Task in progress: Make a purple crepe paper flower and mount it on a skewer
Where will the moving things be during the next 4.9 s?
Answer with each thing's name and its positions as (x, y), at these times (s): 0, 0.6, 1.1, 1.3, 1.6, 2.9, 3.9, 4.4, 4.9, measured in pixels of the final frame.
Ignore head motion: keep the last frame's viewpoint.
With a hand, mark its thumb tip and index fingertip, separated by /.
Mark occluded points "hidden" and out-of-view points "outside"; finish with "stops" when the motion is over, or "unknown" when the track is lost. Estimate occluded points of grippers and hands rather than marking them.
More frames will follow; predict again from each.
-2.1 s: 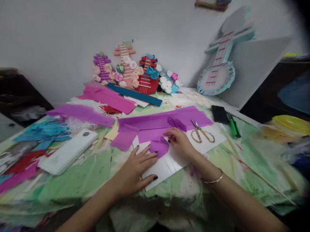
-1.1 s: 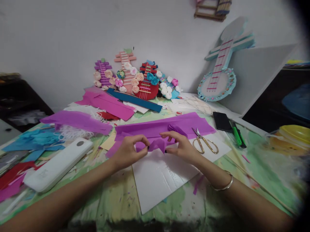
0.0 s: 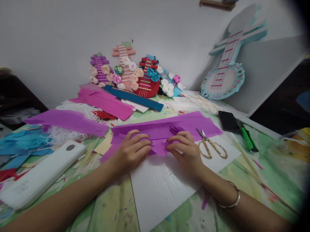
left hand: (149, 150)/(153, 152) (154, 157)/(157, 159) (151, 155)/(153, 157) (152, 154)/(153, 157) (151, 154)/(151, 157) (152, 153)/(151, 157) (156, 164)/(161, 161) (153, 163)/(158, 160) (152, 164)/(155, 162)
right hand: (169, 146)/(166, 150) (170, 152)/(166, 155) (168, 154)/(168, 156) (169, 153)/(168, 156) (168, 153)/(169, 156) (169, 154)/(169, 155) (166, 157)/(160, 158) (166, 161)/(166, 164) (170, 162)/(167, 167)

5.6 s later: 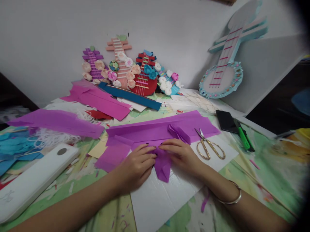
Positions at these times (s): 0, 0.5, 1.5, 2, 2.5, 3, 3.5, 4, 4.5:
small purple crepe paper piece: (163, 164) (163, 148) (159, 153) stops
left hand: (153, 166)/(159, 163) (149, 160)/(153, 148) (152, 159)/(153, 162) (150, 158)/(154, 158) (150, 156)/(151, 158) (150, 156)/(150, 159) (150, 156)/(150, 159) (151, 156)/(150, 160) (150, 158)/(150, 161)
right hand: (169, 152)/(159, 148) (178, 145)/(173, 144) (171, 152)/(162, 144) (168, 152)/(164, 154) (167, 156)/(166, 156) (167, 154)/(167, 156) stops

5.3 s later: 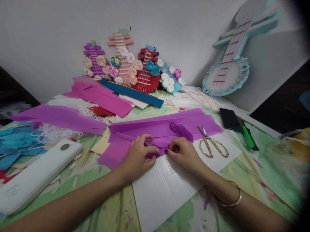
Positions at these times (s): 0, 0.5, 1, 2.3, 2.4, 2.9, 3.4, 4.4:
small purple crepe paper piece: (160, 150) (159, 149) (159, 151) (166, 153) (166, 154) (163, 155) (165, 155) (163, 151)
left hand: (153, 156)/(159, 155) (155, 162)/(162, 159) (153, 164)/(157, 163) (156, 158)/(164, 158) (156, 160)/(167, 161) (165, 159)/(164, 155) (161, 156)/(165, 147) (162, 157)/(162, 147)
right hand: (170, 150)/(171, 152) (167, 156)/(161, 157) (172, 153)/(166, 155) (168, 147)/(164, 140) (167, 151)/(164, 144) (167, 153)/(165, 148) (170, 152)/(167, 150) (166, 159)/(169, 152)

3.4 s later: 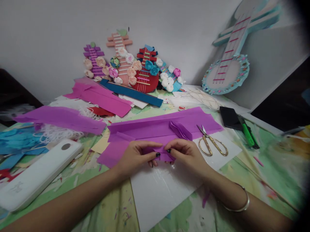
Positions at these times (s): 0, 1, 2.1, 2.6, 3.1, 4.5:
small purple crepe paper piece: (163, 154) (161, 149) (162, 141) stops
left hand: (159, 154)/(163, 146) (160, 156)/(161, 146) (155, 148)/(155, 145) (156, 146)/(154, 146) (155, 146)/(151, 148) (157, 144)/(145, 126)
right hand: (168, 151)/(165, 148) (165, 157)/(167, 151) (172, 145)/(172, 144) (172, 144)/(172, 145) (170, 146)/(173, 147) (171, 145)/(180, 141)

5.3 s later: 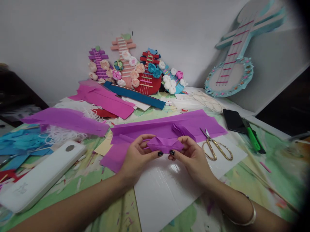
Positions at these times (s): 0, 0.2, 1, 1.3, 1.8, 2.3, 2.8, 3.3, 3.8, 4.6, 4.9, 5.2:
small purple crepe paper piece: (165, 145) (164, 146) (163, 149) (164, 151) (166, 160) (166, 156) (167, 157) (166, 156) (159, 162) (161, 161) (162, 160) (163, 159)
left hand: (163, 152)/(153, 136) (163, 152)/(154, 137) (166, 156)/(159, 143) (165, 158)/(162, 143) (166, 158)/(164, 157) (165, 155)/(162, 152) (161, 156)/(162, 155) (161, 151)/(160, 153) (162, 155)/(157, 140) (159, 162)/(165, 159) (161, 161)/(165, 163) (166, 161)/(165, 163)
right hand: (172, 151)/(178, 144) (170, 152)/(176, 145) (170, 154)/(174, 147) (170, 155)/(170, 147) (169, 157)/(169, 148) (173, 155)/(171, 151) (178, 158)/(177, 156) (181, 165)/(171, 161) (171, 159)/(170, 158) (171, 159)/(170, 159) (173, 159)/(170, 156) (174, 158)/(174, 156)

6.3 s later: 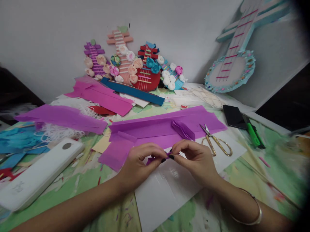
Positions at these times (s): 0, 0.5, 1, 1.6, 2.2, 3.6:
small purple crepe paper piece: (162, 157) (164, 156) (163, 157) (163, 153) (167, 152) (167, 150)
left hand: (163, 158)/(167, 159) (160, 156)/(167, 160) (162, 157)/(163, 157) (162, 158)/(163, 153) (162, 153)/(158, 152) (162, 154)/(157, 153)
right hand: (173, 155)/(174, 155) (169, 158)/(170, 151) (173, 154)/(173, 151) (176, 149)/(175, 147) (177, 149)/(176, 149) (175, 149)/(173, 151)

